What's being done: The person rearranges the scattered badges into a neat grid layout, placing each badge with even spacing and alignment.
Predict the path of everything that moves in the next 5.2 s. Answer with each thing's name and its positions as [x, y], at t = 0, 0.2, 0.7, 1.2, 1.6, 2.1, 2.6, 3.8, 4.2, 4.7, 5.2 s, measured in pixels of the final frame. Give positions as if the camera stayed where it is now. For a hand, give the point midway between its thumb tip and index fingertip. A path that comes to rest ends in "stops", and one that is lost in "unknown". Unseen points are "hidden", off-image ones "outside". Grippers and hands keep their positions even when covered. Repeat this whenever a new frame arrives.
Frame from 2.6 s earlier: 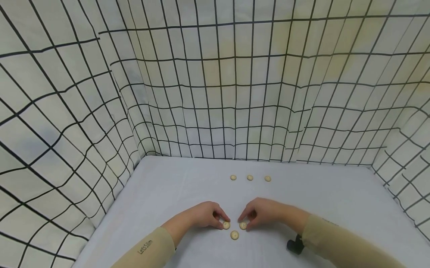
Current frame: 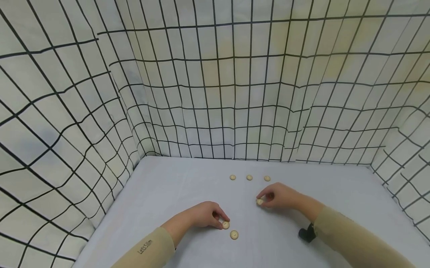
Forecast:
round cream badge: [259, 202] [263, 199] [269, 191] [269, 188] [269, 189] [269, 189] [269, 189] hidden hidden [270, 190] [270, 190]
right hand: [250, 203] [254, 199] [259, 191] [260, 189] [260, 189] [260, 189] [260, 189] [257, 193] [250, 203] [240, 218] [231, 227]

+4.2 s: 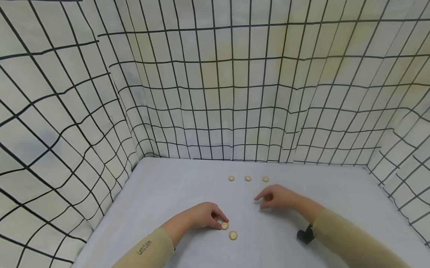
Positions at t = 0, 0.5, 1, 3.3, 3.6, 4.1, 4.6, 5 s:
round cream badge: [233, 235] [233, 235] [233, 235] [236, 238] [236, 238] [237, 237] [239, 234] [242, 228]
right hand: [249, 204] [238, 219] [230, 228] [226, 237] [227, 238] [227, 237] [229, 234] [233, 228]

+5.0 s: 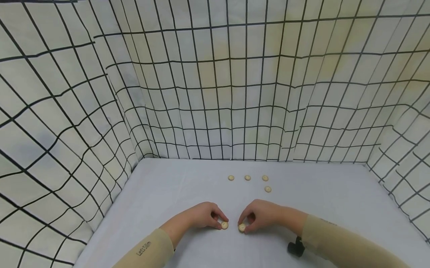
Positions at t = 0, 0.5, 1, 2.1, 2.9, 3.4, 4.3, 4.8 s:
round cream badge: [242, 227] [246, 214] [247, 201] [248, 187] stops
right hand: [233, 228] [237, 215] [238, 202] [240, 188] [239, 187] [240, 183] [256, 186] [258, 189]

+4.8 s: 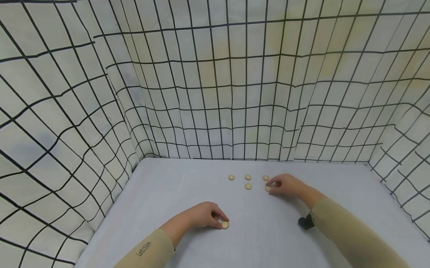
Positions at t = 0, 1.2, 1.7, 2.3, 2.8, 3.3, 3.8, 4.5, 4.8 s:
round cream badge: [225, 225] [225, 225] [225, 225] [225, 226] [224, 224] [222, 220] [224, 209] [225, 193] [226, 192]
left hand: [216, 224] [217, 224] [217, 225] [217, 225] [216, 224] [214, 220] [215, 208] [218, 192] [218, 191]

